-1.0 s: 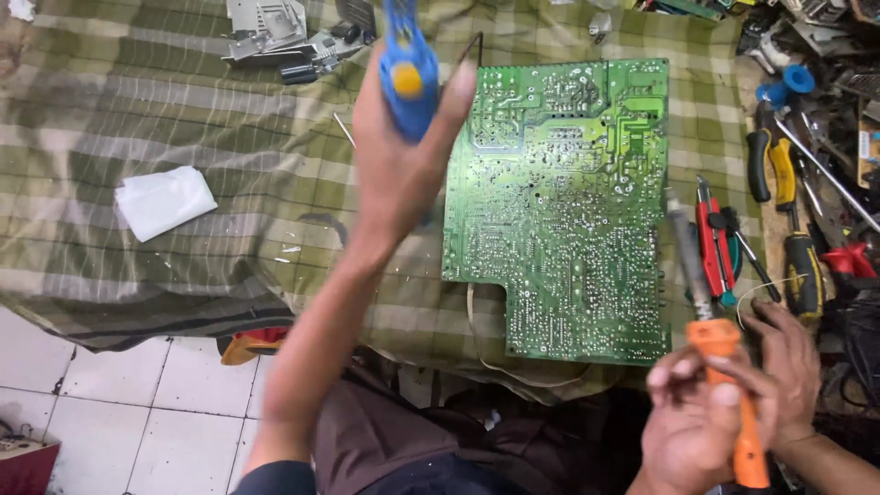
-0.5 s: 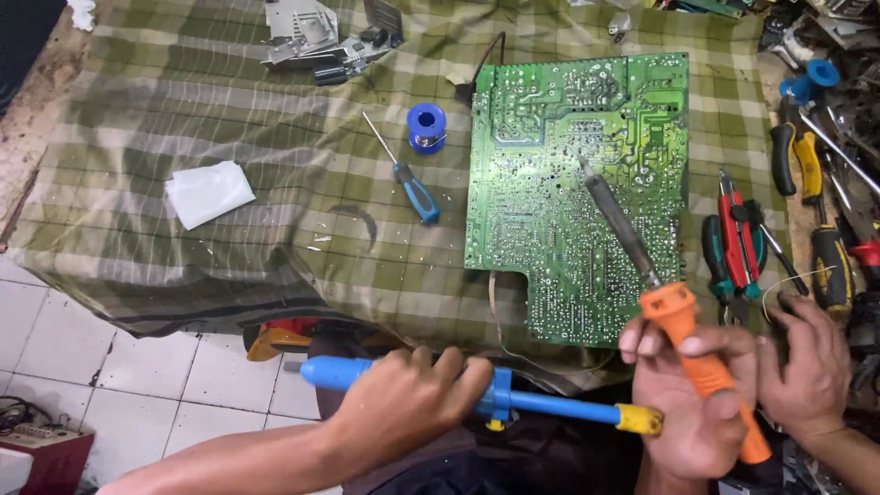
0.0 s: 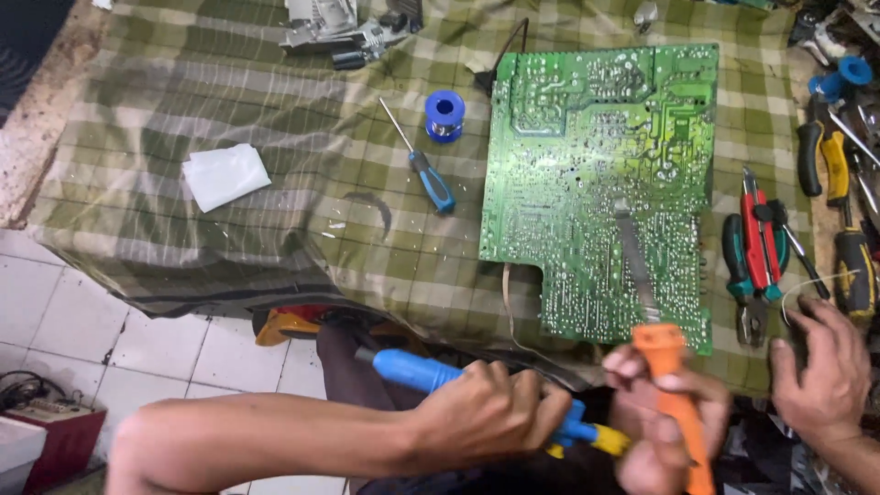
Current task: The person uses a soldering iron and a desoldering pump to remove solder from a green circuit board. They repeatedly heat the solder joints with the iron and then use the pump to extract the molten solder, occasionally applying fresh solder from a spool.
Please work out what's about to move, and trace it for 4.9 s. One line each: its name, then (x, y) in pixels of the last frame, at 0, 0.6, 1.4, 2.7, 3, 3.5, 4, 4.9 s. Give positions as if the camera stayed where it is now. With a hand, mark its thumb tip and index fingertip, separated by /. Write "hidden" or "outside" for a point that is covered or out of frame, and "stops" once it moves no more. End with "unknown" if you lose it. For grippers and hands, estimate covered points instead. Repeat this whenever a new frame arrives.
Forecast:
blue desoldering pump: (488, 401) (553, 45) (512, 48) (509, 56) (516, 60) (519, 64) (478, 47) (464, 483)
orange-handled soldering iron: (659, 348) (659, 298) (658, 347) (633, 304) (636, 314) (636, 307) (836, 371) (662, 431)
left hand: (538, 386)/(528, 398) outside/(571, 39) (467, 18)/(526, 39) (459, 32)/(528, 43) (464, 38)/(529, 49) (478, 41)/(532, 66) (520, 7)/(505, 31) (511, 443)/(502, 460)
right hand: (678, 405)/(663, 377) (681, 328)/(695, 319) (775, 321)/(787, 292) (640, 328)/(629, 334) (649, 338)/(640, 340) (661, 328)/(644, 339) (852, 421)/(849, 410) outside/(661, 485)

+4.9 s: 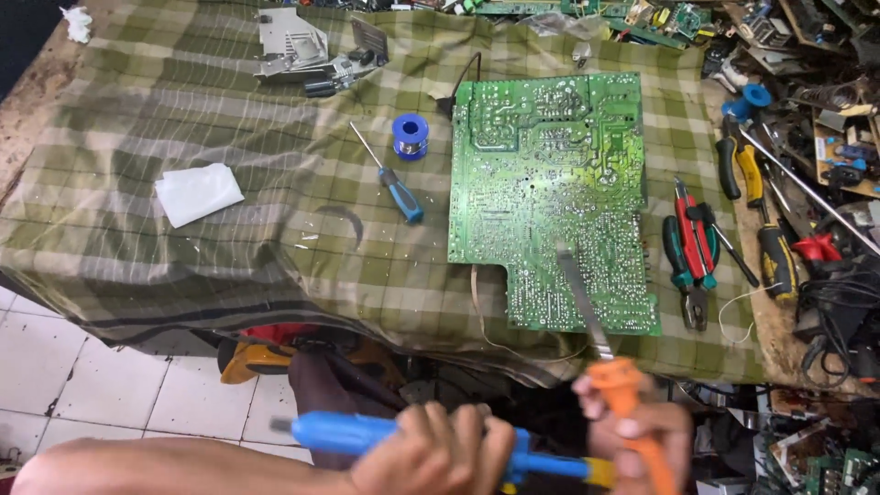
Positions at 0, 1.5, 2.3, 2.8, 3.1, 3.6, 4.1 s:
blue desoldering pump: (440, 448) (470, 83) (466, 84) (460, 89) (466, 88) (463, 90) (472, 87)
orange-handled soldering iron: (615, 380) (624, 255) stops
left hand: (482, 407)/(475, 427) (430, 46)/(479, 68) (424, 49)/(471, 70) (411, 55)/(466, 70) (424, 60)/(476, 76) (419, 62)/(472, 74) (430, 66)/(483, 80)
right hand: (619, 462)/(618, 428) (645, 262)/(651, 272) (650, 267)/(659, 275) stops

